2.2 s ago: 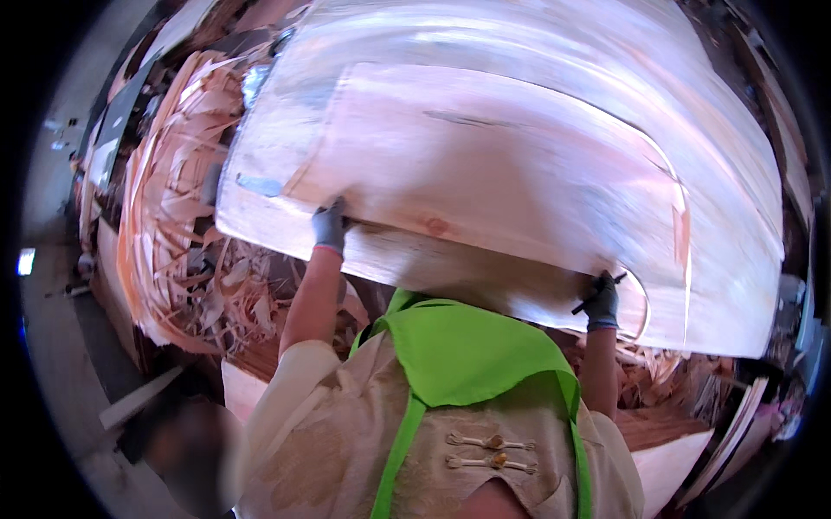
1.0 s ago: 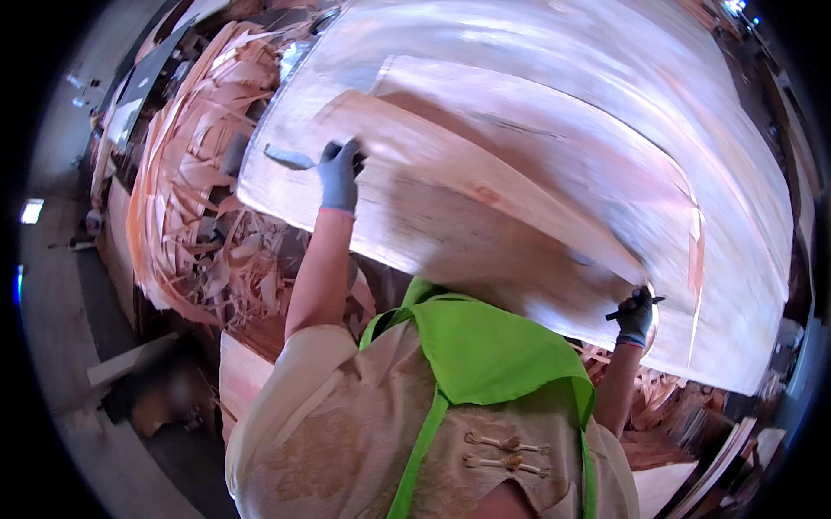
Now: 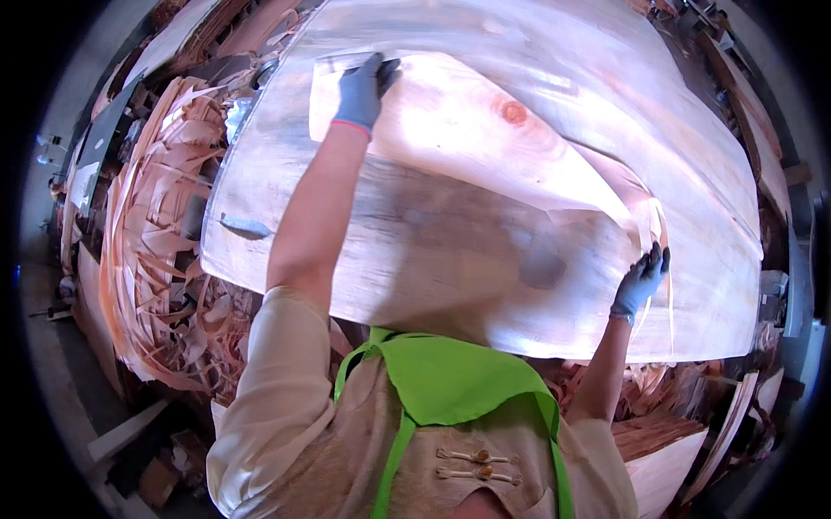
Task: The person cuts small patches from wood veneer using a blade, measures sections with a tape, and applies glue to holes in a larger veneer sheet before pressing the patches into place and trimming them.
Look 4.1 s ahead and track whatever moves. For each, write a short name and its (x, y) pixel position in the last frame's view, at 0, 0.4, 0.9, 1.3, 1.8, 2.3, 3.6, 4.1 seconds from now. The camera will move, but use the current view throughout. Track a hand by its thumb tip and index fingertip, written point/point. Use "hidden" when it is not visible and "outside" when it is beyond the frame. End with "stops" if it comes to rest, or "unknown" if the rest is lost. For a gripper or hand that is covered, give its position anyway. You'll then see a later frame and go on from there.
pale veneer sheet with a reddish knot: (493, 143) (493, 182) (513, 186) (399, 226) (292, 294) (242, 262) (95, 261) (112, 208)
small black cutting blade: (564, 328) (559, 339) (527, 318) hidden hidden hidden hidden hidden
left hand: (380, 60)/(382, 52) (412, 187)/(435, 147) (383, 114)/(389, 109) (275, 260)/(276, 244) (193, 355)/(185, 339) (157, 356)/(148, 346) (103, 345)/(100, 340) (111, 288)/(102, 282)
right hand: (648, 255)/(654, 244) (554, 334)/(553, 326) (543, 292)/(524, 287) (592, 292)/(555, 278) (368, 188)/(364, 142) (194, 146)/(199, 123) (117, 239)/(122, 238) (162, 233)/(169, 237)

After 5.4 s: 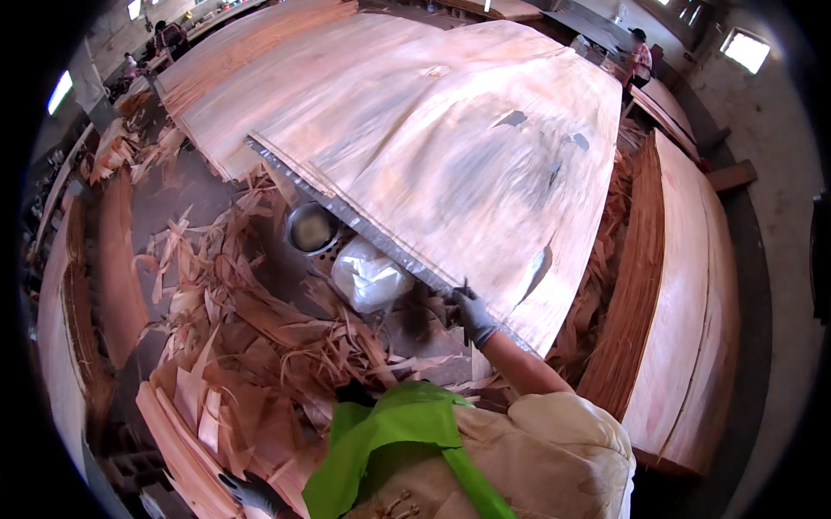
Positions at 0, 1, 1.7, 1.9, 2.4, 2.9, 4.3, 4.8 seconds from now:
small black cutting blade: (465, 293) hidden hidden hidden (134, 441) (63, 271) hidden hidden
split pink veneer sheet with a round knot: hidden (171, 452) (135, 517) (107, 466) (132, 467) (105, 379) (382, 255) (536, 365)
left hand: (238, 482)/(218, 480) (206, 479)/(199, 486) outside (181, 504)/(174, 502) outside outside (294, 357)/(268, 331) (479, 408)/(482, 397)
right hand: (445, 291)/(442, 293) (319, 268)/(320, 267) (213, 373)/(210, 369) (182, 467)/(173, 456) (113, 444)/(112, 439) (46, 259)/(44, 254) (414, 288)/(399, 283) (547, 361)/(541, 361)

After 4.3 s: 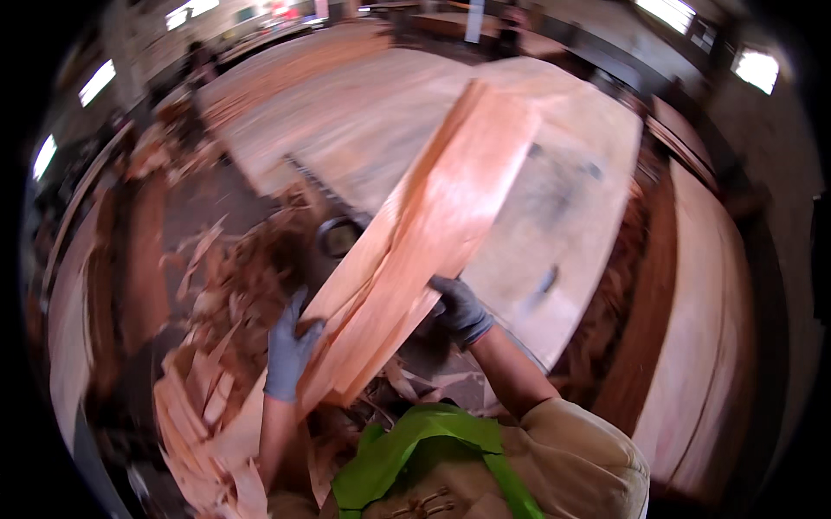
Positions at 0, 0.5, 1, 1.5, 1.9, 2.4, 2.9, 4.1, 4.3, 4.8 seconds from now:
small black cutting blade: hidden hidden hidden hidden hidden hidden hidden (577, 163) (553, 213) (501, 242)
split pink veneer sheet with a round knot: (409, 247) (522, 362) (576, 344) (598, 276) (575, 232) (575, 265) (598, 251) (550, 229) (563, 212) (568, 214)
left hand: (321, 323)/(303, 296) (479, 396)/(483, 385) (598, 326)/(601, 314) (637, 208)/(626, 200) (585, 163)/(572, 154) (602, 209)/(604, 202) (628, 191)/(624, 188) (537, 223)/(521, 220) (513, 241)/(497, 240) (517, 242)/(501, 237)
right hand: (434, 279)/(422, 275) (556, 372)/(550, 372) (625, 363)/(622, 366) (683, 333)/(675, 330) (659, 268)/(660, 272) (639, 241)/(646, 230) (638, 192)/(637, 190) (582, 171)/(577, 166) (560, 210)/(554, 212) (509, 238)/(506, 241)

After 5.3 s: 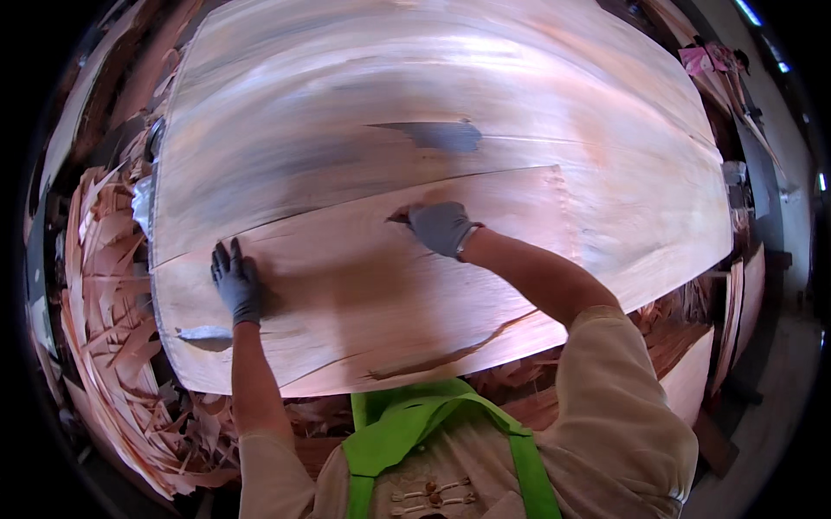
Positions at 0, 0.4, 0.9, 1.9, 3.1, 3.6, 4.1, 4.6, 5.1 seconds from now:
small black cutting blade: (400, 218) (555, 239) (465, 245) (324, 298) (526, 278) (577, 196) (531, 176) (525, 172) (668, 248)
left hand: (247, 259)/(234, 238) (240, 259)/(229, 238) (253, 254)/(236, 234) (283, 278)/(272, 250) (405, 304)/(389, 275) (403, 308)/(389, 276) (408, 305)/(393, 276) (408, 301)/(391, 273) (414, 297)/(395, 271)
right hand: (410, 221)/(403, 217) (555, 245)/(554, 236) (467, 264)/(468, 246) (335, 304)/(336, 298) (542, 273)/(539, 270) (587, 203)/(579, 193) (540, 183)/(539, 176) (535, 169)/(538, 164) (662, 245)/(664, 244)

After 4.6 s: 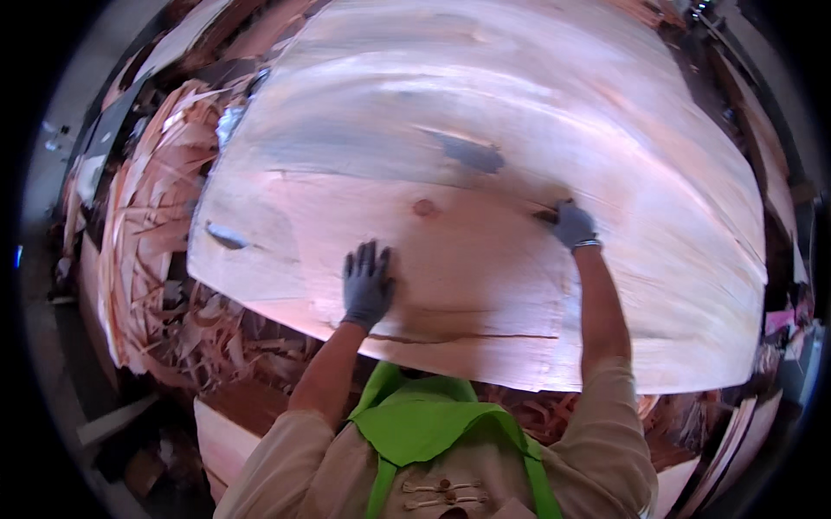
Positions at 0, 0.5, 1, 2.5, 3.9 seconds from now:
small black cutting blade: (545, 215) (673, 341) hidden hidden hidden
split pink veneer sheet with a round knot: (428, 272) (428, 272) (424, 284) (403, 327) (185, 256)
thin curved veneer offcut: hidden (664, 254) (566, 434) hidden hidden
left hand: (392, 279)/(387, 248) (398, 278)/(390, 248) (394, 274)/(388, 245) (330, 363)/(329, 348) (56, 218)/(53, 207)
right hand: (555, 215)/(560, 212) (666, 336)/(670, 337) (519, 379)/(518, 381) (383, 407)/(384, 386) (343, 338)/(348, 329)

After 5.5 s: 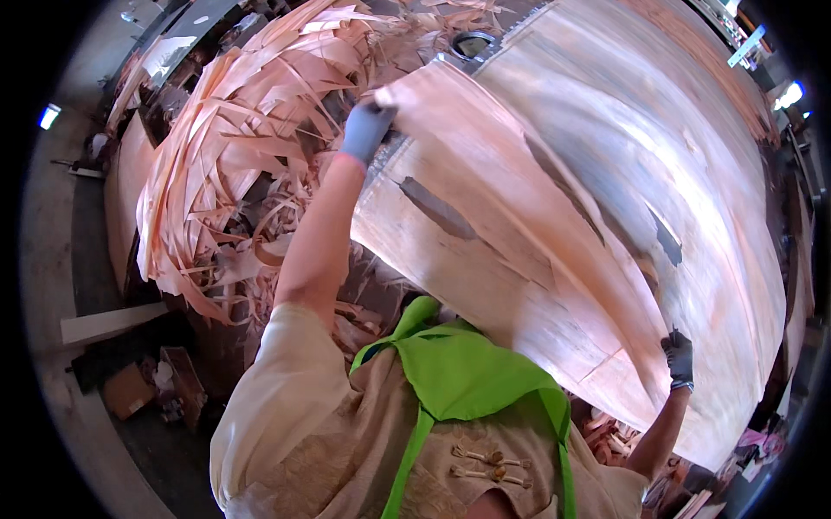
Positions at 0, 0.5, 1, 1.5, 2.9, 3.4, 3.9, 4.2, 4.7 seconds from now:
small black cutting blade: hidden hidden hidden (620, 306) (432, 177) (485, 225) (566, 361) (568, 347) (384, 221)
split pink veneer sheet with a round knot: (526, 214) (506, 244) (499, 245) (493, 242) (515, 265) (515, 265) (515, 265) (515, 265) (492, 245)
left hand: (395, 108)/(396, 109) (370, 197)/(372, 200) (369, 209)/(368, 214) (370, 208)/(359, 206) (393, 184)/(397, 168) (426, 205)/(433, 179) (424, 202)/(433, 176) (434, 203)/(436, 175) (362, 192)/(368, 190)
right hand: (664, 338)/(666, 344) (651, 321)/(656, 310) (649, 334)/(651, 335) (619, 313)/(618, 301) (438, 183)/(440, 182) (485, 232)/(488, 229) (566, 373)/(570, 364) (563, 352)/(566, 342) (395, 229)/(397, 226)

